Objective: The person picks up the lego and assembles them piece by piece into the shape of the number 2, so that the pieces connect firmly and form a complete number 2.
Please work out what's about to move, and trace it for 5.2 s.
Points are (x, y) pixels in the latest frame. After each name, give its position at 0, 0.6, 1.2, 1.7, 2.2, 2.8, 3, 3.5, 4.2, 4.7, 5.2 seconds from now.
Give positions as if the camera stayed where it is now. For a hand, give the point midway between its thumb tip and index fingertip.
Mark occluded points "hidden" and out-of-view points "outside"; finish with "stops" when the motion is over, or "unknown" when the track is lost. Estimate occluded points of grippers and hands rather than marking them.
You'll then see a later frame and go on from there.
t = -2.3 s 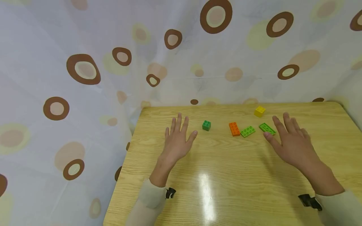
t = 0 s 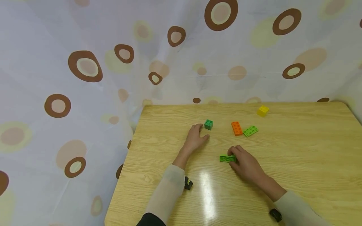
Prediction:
light green flat lego plate: (228, 159) (227, 169) (230, 165) (230, 151) (230, 152) (229, 152) (232, 152) stops
dark green square lego brick: (209, 125) (209, 125) (209, 125) (209, 126) (214, 132) (226, 138) (226, 142) (227, 147) stops
left hand: (209, 129) (209, 129) (212, 123) (213, 125) (218, 132) (228, 138) (229, 141) (229, 146) stops
right hand: (231, 157) (233, 167) (230, 162) (231, 150) (232, 150) (234, 145) (238, 141) (245, 136) (238, 140) (238, 147) (238, 149)

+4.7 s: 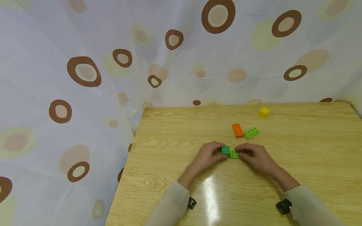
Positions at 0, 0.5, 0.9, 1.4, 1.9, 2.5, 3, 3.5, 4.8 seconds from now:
light green flat lego plate: (233, 154) (234, 155) (234, 155) (234, 155) (233, 156) (234, 158) (224, 159) stops
left hand: (229, 150) (230, 150) (230, 149) (230, 150) (229, 150) (230, 151) (228, 151) (222, 152) (224, 149)
right hand: (239, 150) (238, 153) (238, 152) (238, 152) (238, 152) (238, 150) (238, 142) (238, 135) (235, 124)

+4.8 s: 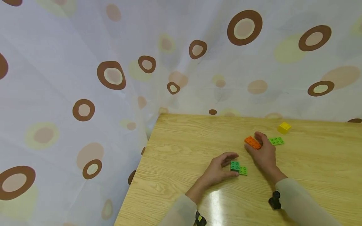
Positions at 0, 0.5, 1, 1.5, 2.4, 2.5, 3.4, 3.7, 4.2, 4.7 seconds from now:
orange rectangular lego brick: (253, 143) (253, 143) (250, 148) (246, 164) (242, 165) stops
right hand: (252, 136) (251, 137) (248, 143) (243, 158) (238, 162) stops

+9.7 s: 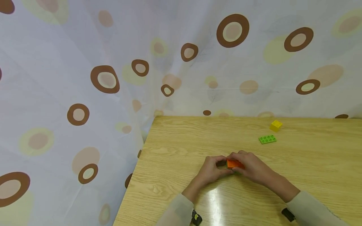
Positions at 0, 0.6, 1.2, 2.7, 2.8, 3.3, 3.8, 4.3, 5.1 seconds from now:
yellow square lego brick: (276, 126) (276, 126) (276, 126) (276, 126) (276, 126) (276, 126) (275, 125) (275, 127) (246, 146)
right hand: (231, 163) (231, 164) (232, 164) (255, 134) (262, 130) (279, 126) (275, 124) (276, 126) (248, 144)

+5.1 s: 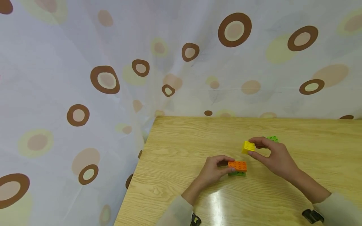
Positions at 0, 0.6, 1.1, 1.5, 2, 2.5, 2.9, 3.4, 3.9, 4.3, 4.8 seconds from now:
yellow square lego brick: (248, 148) (244, 160) (243, 162) stops
light green flat lego plate: (271, 139) (271, 139) (271, 139) (271, 139) (271, 139) (271, 139) (271, 139) (271, 139) (271, 139) (269, 142) (264, 142)
right hand: (251, 146) (246, 158) (245, 160) (245, 161) (244, 162) (244, 162) (243, 162) (260, 141) (270, 137) (270, 141) (266, 141)

